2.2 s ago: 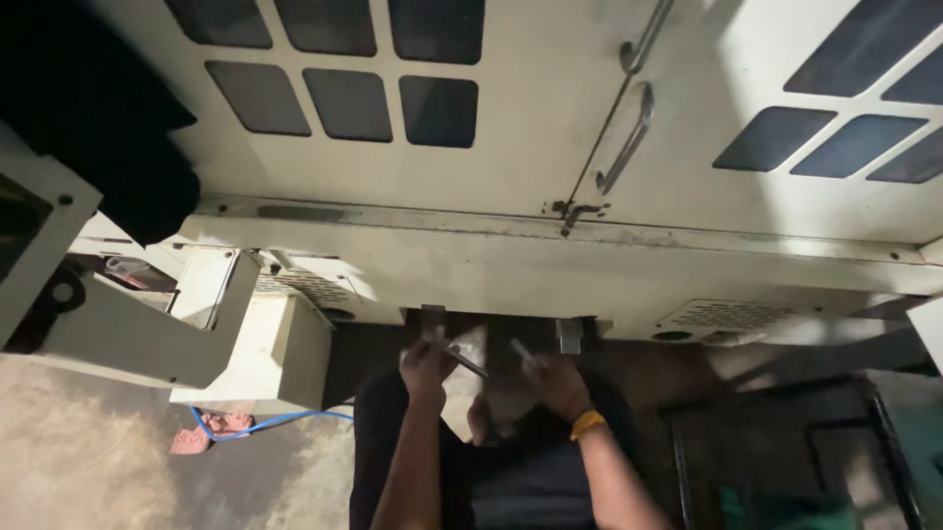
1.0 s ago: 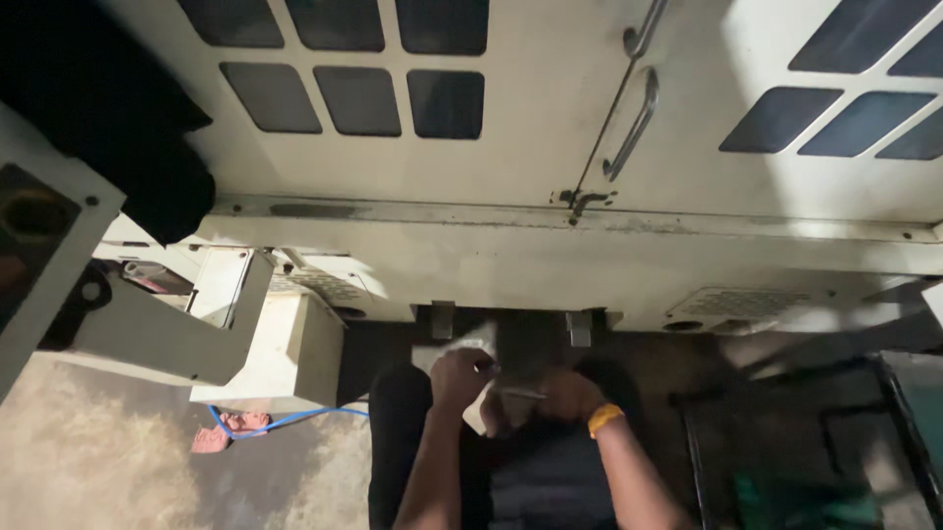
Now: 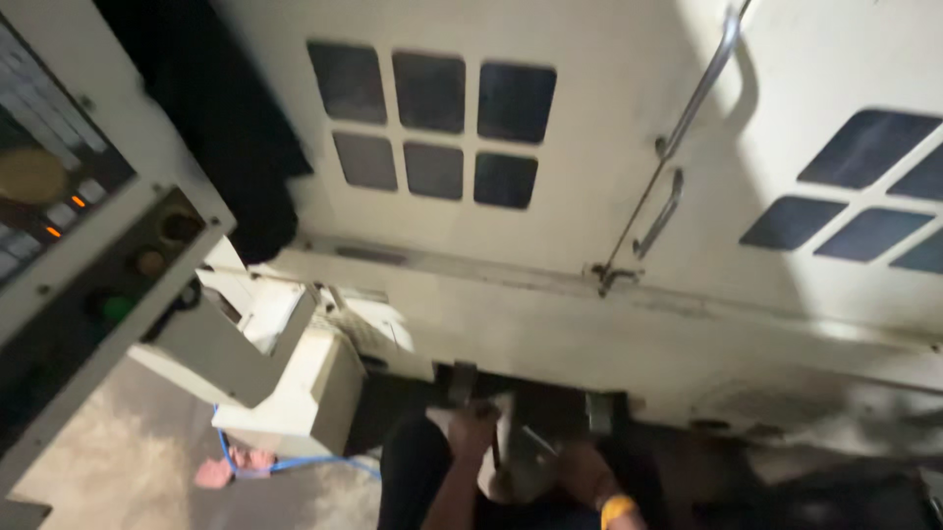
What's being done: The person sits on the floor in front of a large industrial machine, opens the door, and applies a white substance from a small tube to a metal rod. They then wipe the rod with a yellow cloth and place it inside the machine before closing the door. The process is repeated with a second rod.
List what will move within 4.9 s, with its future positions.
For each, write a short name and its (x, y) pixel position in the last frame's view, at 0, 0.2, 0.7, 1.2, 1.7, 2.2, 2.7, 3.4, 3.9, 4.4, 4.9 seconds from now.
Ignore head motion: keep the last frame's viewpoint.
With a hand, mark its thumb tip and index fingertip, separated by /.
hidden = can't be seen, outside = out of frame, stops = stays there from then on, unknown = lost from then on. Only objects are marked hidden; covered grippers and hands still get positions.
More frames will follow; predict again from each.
left sliding machine door with long handle: (432, 138) (432, 138) (432, 138) (432, 138) (432, 138) (432, 138) (432, 138) (432, 138) (413, 138) (238, 107) (212, 16)
right sliding machine door with short handle: (862, 199) (862, 199) (862, 199) (862, 199) (862, 199) (862, 199) (862, 199) (862, 199) (936, 204) outside outside
shiny metal rod: (494, 439) (510, 421) (503, 421) (505, 413) (503, 420) (509, 420) (511, 416) (616, 199) (666, 169) (454, 148) (334, 124)
shiny metal rod: (545, 446) (550, 413) (536, 413) (534, 415) (541, 416) (539, 419) (537, 419) (659, 225) (672, 234) hidden hidden
left hand: (498, 407)/(488, 407) (500, 390)/(496, 394) (492, 382)/(494, 388) (490, 387)/(487, 386) (490, 388)/(490, 397) (490, 396)/(488, 395) (486, 385)/(487, 392) (620, 196)/(617, 183) (680, 188)/(667, 179) (487, 143)/(466, 145) (352, 134)/(339, 126)
right hand: (543, 460)/(540, 453) (532, 422)/(530, 421) (521, 419)/(517, 423) (521, 418)/(517, 428) (527, 421)/(528, 435) (525, 422)/(526, 435) (527, 422)/(530, 432) (671, 242)/(651, 231) (672, 239)/(649, 243) (863, 260)/(837, 265) (603, 263)/(605, 262)

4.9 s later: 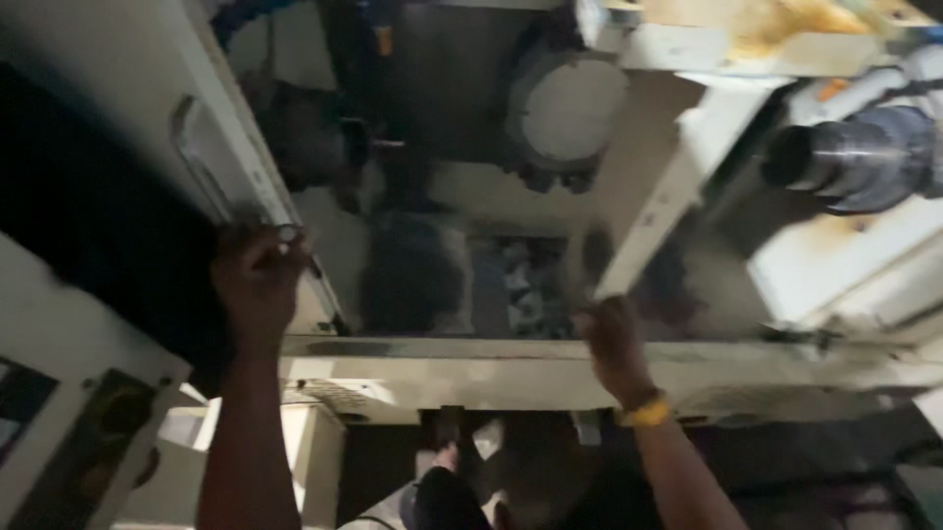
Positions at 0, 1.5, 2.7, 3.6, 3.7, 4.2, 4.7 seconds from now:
left sliding machine door with long handle: (111, 110) (193, 121) (191, 108) (345, 309) (359, 306) (428, 288) (350, 231)
shiny metal rod: (287, 236) (308, 261) (304, 240) hidden hidden hidden (603, 279)
shiny metal rod: (383, 143) (398, 148) (469, 198) outside outside outside outside
left hand: (310, 242)/(293, 237) (330, 261)/(315, 246) (313, 251)/(303, 236) (403, 272)/(392, 259) unknown
right hand: (589, 324)/(592, 322) (445, 116)/(404, 100) (458, 164)/(455, 162) outside outside outside (696, 359)/(697, 319)

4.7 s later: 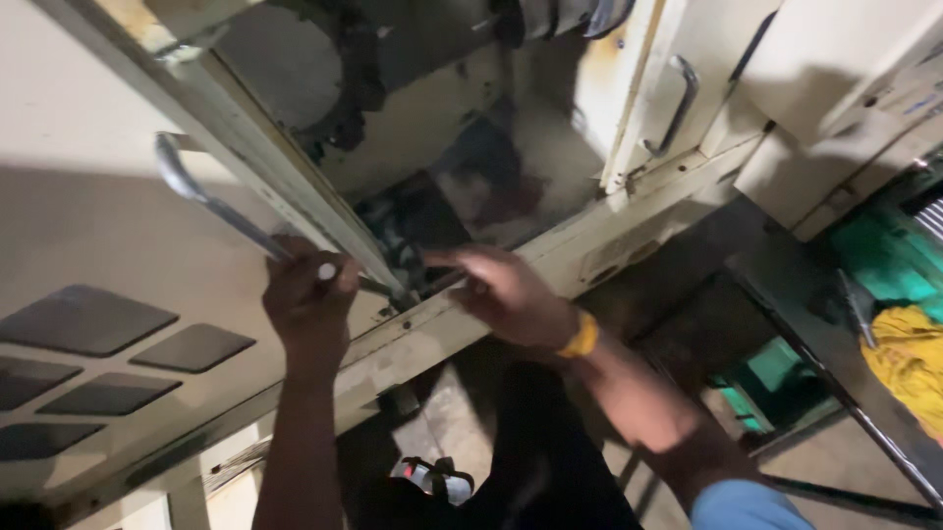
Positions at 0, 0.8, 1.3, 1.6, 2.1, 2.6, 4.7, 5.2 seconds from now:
left sliding machine door with long handle: (66, 353) (44, 301) (27, 293) (26, 291) (17, 298) (15, 302) (51, 379) (51, 379)
right sliding machine door with short handle: (700, 81) (700, 81) (700, 81) (700, 81) (700, 81) (700, 81) (521, 178) (602, 89)
shiny metal rod: (327, 272) (508, 1) (479, 30) (488, 35) hidden hidden hidden hidden
shiny metal rod: hidden hidden hidden hidden (463, 60) hidden hidden (420, 302)
left hand: (356, 271)/(331, 260) (395, 302)/(366, 292) (390, 278)/(354, 304) (388, 274)/(355, 304) (382, 284)/(348, 313) (382, 289)/(349, 317) outside (351, 462)/(335, 452)
right hand: (457, 297)/(440, 260) (461, 57)/(468, 41) (441, 71)/(447, 53) (443, 79)/(456, 51) (474, 44)/(472, 38) (450, 37)/(458, 16) (497, 225)/(496, 211) (403, 317)/(412, 277)

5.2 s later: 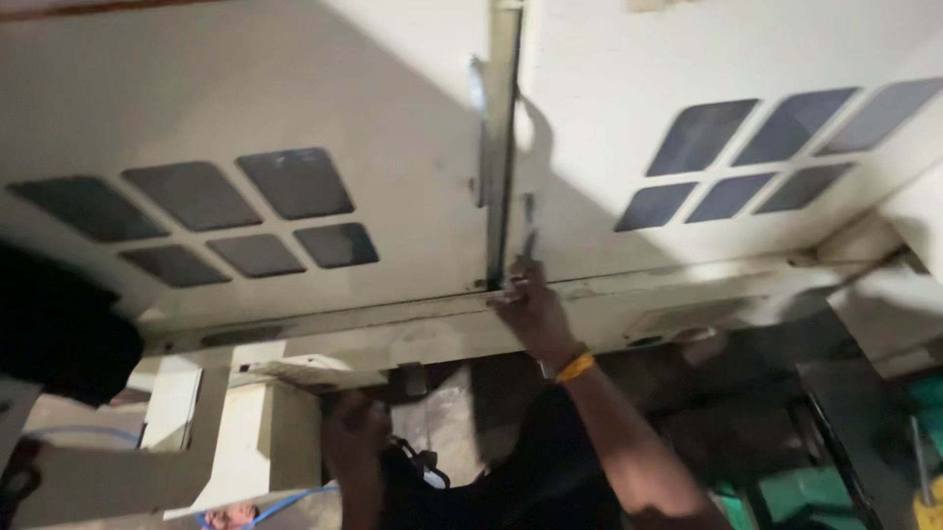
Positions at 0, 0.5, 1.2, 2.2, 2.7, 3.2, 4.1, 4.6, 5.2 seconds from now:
right sliding machine door with short handle: (748, 166) (613, 284) stops
shiny metal rod: (511, 291) (722, 432) (871, 469) outside outside outside outside (825, 523) outside
small dark snap gauge: hidden hidden (893, 463) (665, 510) (654, 512) (654, 528) outside (643, 507) (648, 514)
left hand: (382, 412)/(369, 397) (589, 493)/(593, 491) (628, 494)/(639, 500) (652, 490)/(658, 505) (647, 477)/(656, 503) (661, 491)/(661, 516) (668, 510)/outside (650, 476)/(648, 496) (657, 475)/(660, 496)
right hand: (490, 298)/(513, 266) (714, 402)/(727, 384) (820, 459)/(893, 459) (677, 528)/(674, 522) outside/(707, 527) outside outside (789, 505)/(820, 527) (891, 462)/(902, 459)

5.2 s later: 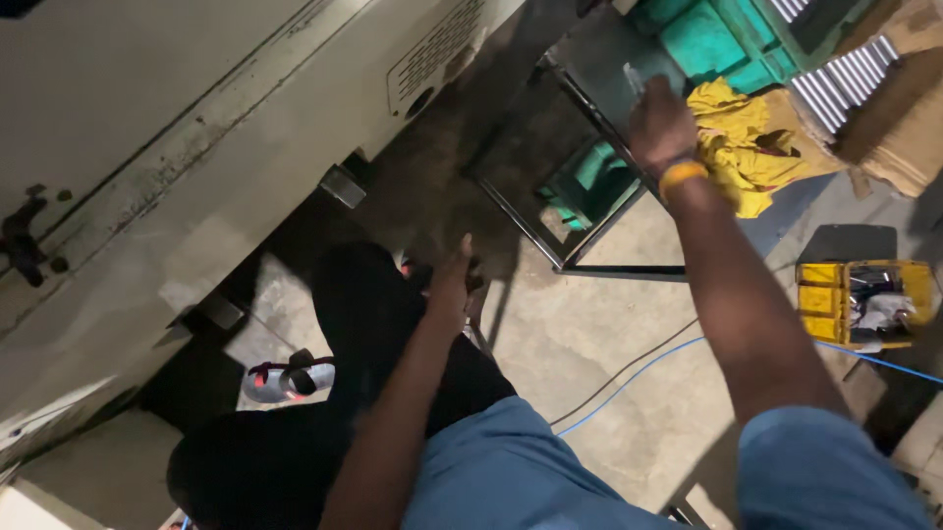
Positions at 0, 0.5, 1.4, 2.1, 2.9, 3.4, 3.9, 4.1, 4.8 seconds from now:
shiny metal rod: (639, 88) (512, 288) (551, 285) (602, 191) (720, 41) outside outside outside hidden
shiny metal rod: (552, 245) (509, 292) (554, 289) (607, 194) (724, 43) outside outside outside hidden
small dark snap gauge: (473, 283) (476, 282) (557, 276) (588, 152) (666, 91) stops
left hand: (464, 243)/(477, 257) (471, 250)/(480, 261) (473, 255)/(483, 265) (451, 253)/(477, 275) (446, 251)/(470, 272) stops
right hand: (633, 99)/(640, 90) (511, 305)/(509, 293) (520, 278)/(534, 297) (597, 153)/(595, 185) outside outside outside outside outside

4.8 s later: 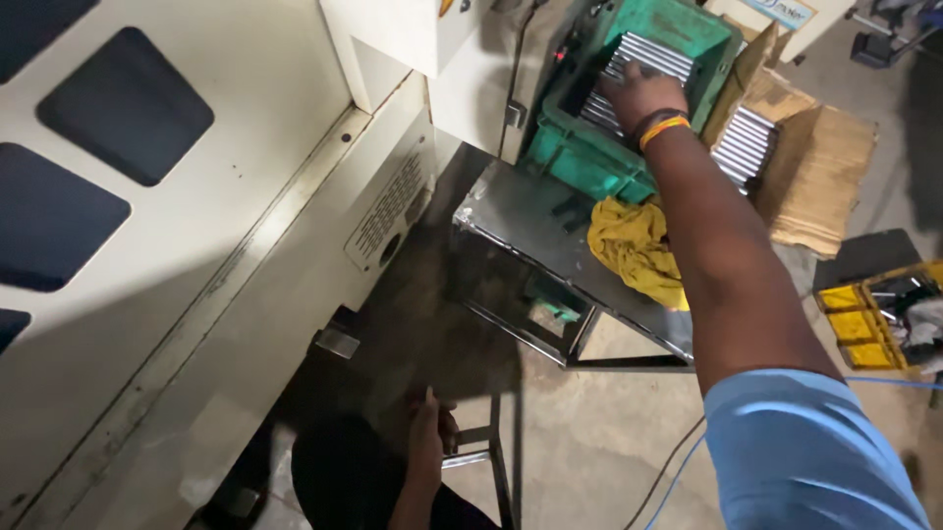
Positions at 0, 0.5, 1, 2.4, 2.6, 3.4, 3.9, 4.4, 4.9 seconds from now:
yellow cloth: (638, 247) (638, 247) (645, 240) (428, 425) (425, 440) (408, 445) (417, 449) (452, 439) (421, 464)
left hand: (430, 397)/(454, 408) (434, 390)/(459, 406) (443, 392)/(466, 405) (420, 402)/(439, 381) (433, 433)/(459, 416) (414, 414)/(441, 399) (398, 402)/(425, 380) (443, 408)/(464, 398) (385, 398)/(415, 378)
right hand: (611, 85)/(618, 67) (655, 89)/(655, 62) (610, 244)/(643, 217) (433, 524)/(420, 427) (448, 489)/(400, 413) (400, 437)/(411, 379) (408, 493)/(402, 423) (416, 347)/(420, 342) (414, 466)/(389, 417)

